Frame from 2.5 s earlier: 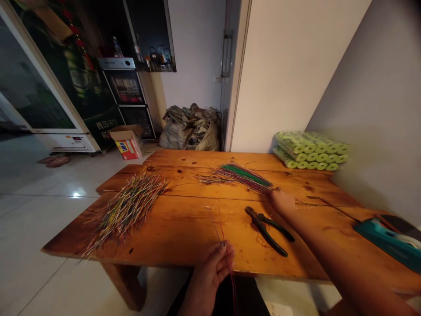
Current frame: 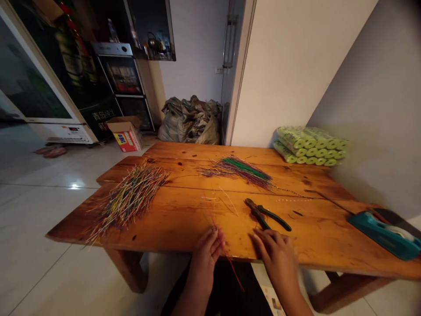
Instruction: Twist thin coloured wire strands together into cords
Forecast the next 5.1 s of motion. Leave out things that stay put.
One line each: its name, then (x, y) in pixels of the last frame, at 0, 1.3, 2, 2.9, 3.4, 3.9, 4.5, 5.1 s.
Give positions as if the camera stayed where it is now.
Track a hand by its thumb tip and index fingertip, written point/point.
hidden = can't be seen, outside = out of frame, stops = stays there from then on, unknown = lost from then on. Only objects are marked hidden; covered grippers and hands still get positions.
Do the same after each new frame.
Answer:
bunch of thin red wire strands: (222, 244) (229, 242) (229, 244) (239, 247) (238, 252) stops
left hand: (216, 232)/(216, 227) (230, 236)/(232, 238) (230, 237)/(234, 239) (226, 236)/(225, 231) (228, 239)/(223, 230) (228, 238)/(228, 234) (227, 238)/(228, 236) (227, 236)/(229, 240)
right hand: (257, 237)/(258, 230) (229, 228)/(229, 231) (228, 233)/(228, 234) (234, 233)/(236, 238) (231, 236)/(231, 242) (229, 235)/(229, 244) stops

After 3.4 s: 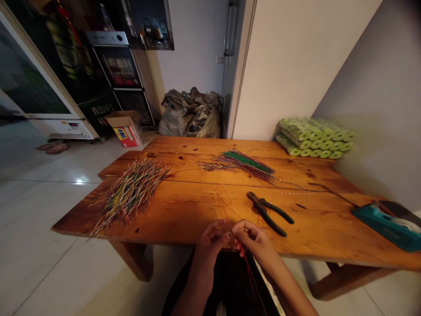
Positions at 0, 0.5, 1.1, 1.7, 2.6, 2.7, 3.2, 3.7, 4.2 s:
bunch of thin red wire strands: (241, 245) (239, 247) (239, 246) (239, 246) (233, 241) stops
left hand: (230, 232)/(226, 223) (230, 231)/(230, 227) (229, 231)/(230, 229) stops

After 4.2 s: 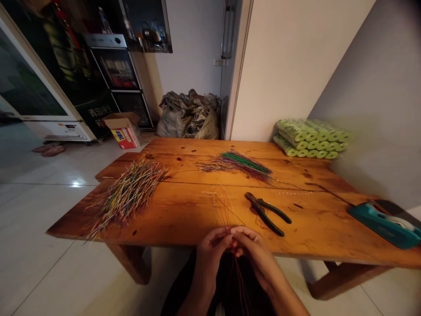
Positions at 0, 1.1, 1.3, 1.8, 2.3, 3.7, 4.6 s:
bunch of thin red wire strands: (232, 241) (238, 245) (238, 246) (236, 245) (236, 245) (235, 250) (233, 251)
left hand: (232, 236)/(231, 231) (238, 245)/(233, 239) (238, 245)/(233, 239) (238, 243)/(229, 240) (237, 244)/(226, 243) (237, 244)/(236, 244) (233, 240)/(232, 241)
right hand: (232, 231)/(229, 236) (235, 235)/(238, 240) (235, 233)/(238, 240) (234, 233)/(237, 242) (230, 231)/(232, 228) (233, 229)/(234, 230) (234, 232)/(232, 236)

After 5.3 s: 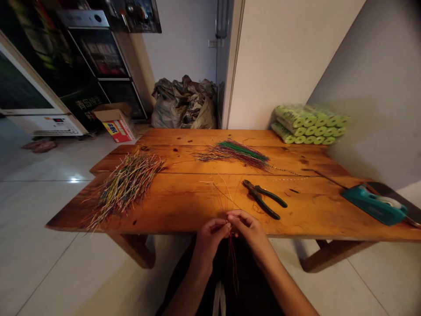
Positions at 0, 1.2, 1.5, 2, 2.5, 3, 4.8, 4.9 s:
bunch of thin red wire strands: (230, 233) (191, 238) (200, 254) (226, 249) (228, 253) (234, 252) hidden (174, 182)
left hand: (230, 225)/(229, 224) (184, 231)/(183, 225) (197, 246)/(196, 240) (223, 240)/(221, 235) (231, 240)/(229, 240) (239, 255)/(235, 258) unknown
right hand: (228, 217)/(226, 216) (221, 234)/(211, 223) (227, 240)/(215, 229) (241, 264)/(226, 255) (259, 235)/(241, 229) (232, 248)/(234, 247) (238, 183)/(233, 183) (223, 178)/(215, 175)

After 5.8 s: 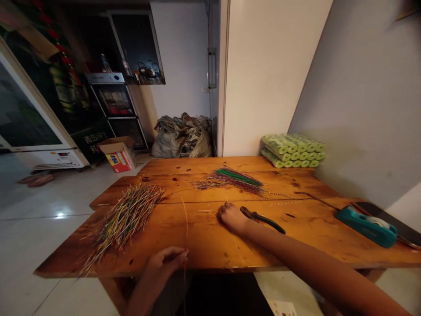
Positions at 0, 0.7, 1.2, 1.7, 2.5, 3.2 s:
bunch of thin red wire strands: (188, 243) (208, 265) (216, 266) (217, 271) (222, 266) (224, 263)
right hand: (221, 221)/(219, 215) (220, 217)/(220, 211) (230, 213)/(231, 209) (223, 214)/(225, 210) (234, 257)/(231, 258) (225, 253)/(223, 255)

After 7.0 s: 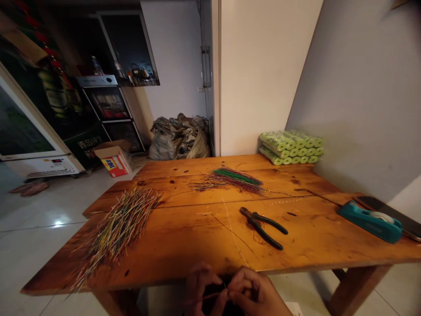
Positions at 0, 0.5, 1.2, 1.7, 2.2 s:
bunch of thin red wire strands: (222, 291) (225, 288) (222, 278) (221, 281) (225, 281)
left hand: (220, 286)/(219, 285) (221, 286)/(223, 285) (221, 276)/(222, 281) (227, 281)/(220, 286) (222, 279)/(224, 276)
right hand: (225, 292)/(232, 295) (228, 289)/(232, 289) (230, 275)/(227, 275) (229, 283)/(228, 280) (230, 279)/(229, 273)

